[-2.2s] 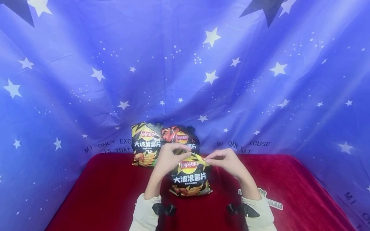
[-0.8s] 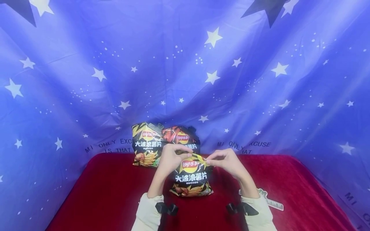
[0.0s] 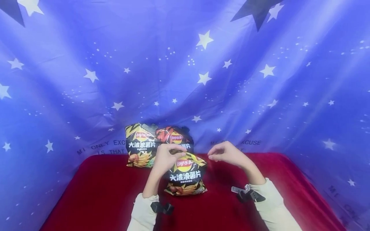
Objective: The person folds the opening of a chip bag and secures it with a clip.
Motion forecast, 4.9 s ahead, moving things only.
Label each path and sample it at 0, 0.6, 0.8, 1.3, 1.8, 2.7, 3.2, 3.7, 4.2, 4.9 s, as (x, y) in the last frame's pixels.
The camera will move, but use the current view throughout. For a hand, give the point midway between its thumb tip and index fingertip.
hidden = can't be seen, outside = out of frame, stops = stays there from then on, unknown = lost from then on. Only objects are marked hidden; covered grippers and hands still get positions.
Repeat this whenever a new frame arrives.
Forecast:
long white bag clip: (240, 191) (240, 191) (240, 191) (250, 199) (251, 200) (249, 201) (241, 188) (225, 157) (213, 150) (208, 148)
right hand: (213, 158) (241, 177) (249, 181) (257, 189) (259, 192) (261, 194) (252, 181) (234, 151) (224, 147) (218, 147)

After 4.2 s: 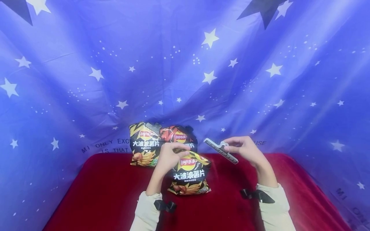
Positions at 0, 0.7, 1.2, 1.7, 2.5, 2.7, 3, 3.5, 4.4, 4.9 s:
long white bag clip: (221, 151) (214, 151) (215, 152) (209, 155) (204, 156) (202, 155) (199, 154) stops
right hand: (229, 147) (223, 147) (224, 147) (218, 150) (213, 151) (212, 151) (209, 150) (208, 151) stops

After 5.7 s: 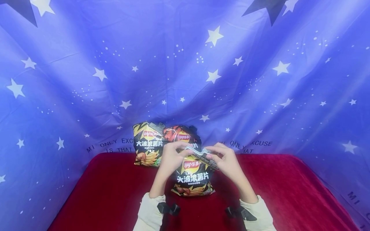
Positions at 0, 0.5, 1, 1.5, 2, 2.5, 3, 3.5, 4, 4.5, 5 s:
black and yellow chip bag: (193, 175) (193, 175) (193, 174) (193, 173) (193, 172) (197, 170) (213, 152) (223, 143) (225, 142) (223, 143) (219, 145)
long white bag clip: (202, 158) (203, 157) (201, 154) (202, 155) (204, 154) (210, 151) (226, 130) (234, 123) (234, 125) (232, 127) (228, 130)
left hand: (198, 149) (198, 149) (193, 150) (179, 159) (178, 164) (184, 161) (202, 139) (213, 133) (215, 131) (213, 133) (211, 135)
right hand: (210, 153) (210, 153) (211, 165) (215, 166) (218, 168) (224, 166) (240, 144) (249, 132) (249, 133) (245, 135) (241, 137)

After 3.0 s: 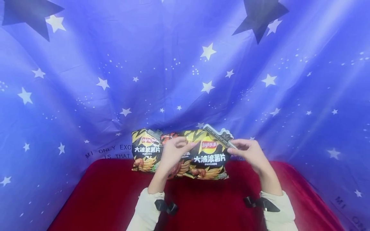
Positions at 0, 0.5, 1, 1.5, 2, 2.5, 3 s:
black and yellow chip bag: (208, 156) (217, 148) (219, 148) (217, 149) (214, 151) stops
long white bag clip: (220, 136) (227, 130) (228, 131) (226, 134) (223, 137) stops
left hand: (197, 144) (207, 138) (209, 137) (208, 139) (206, 141) stops
right hand: (233, 148) (241, 138) (242, 139) (238, 141) (234, 143) stops

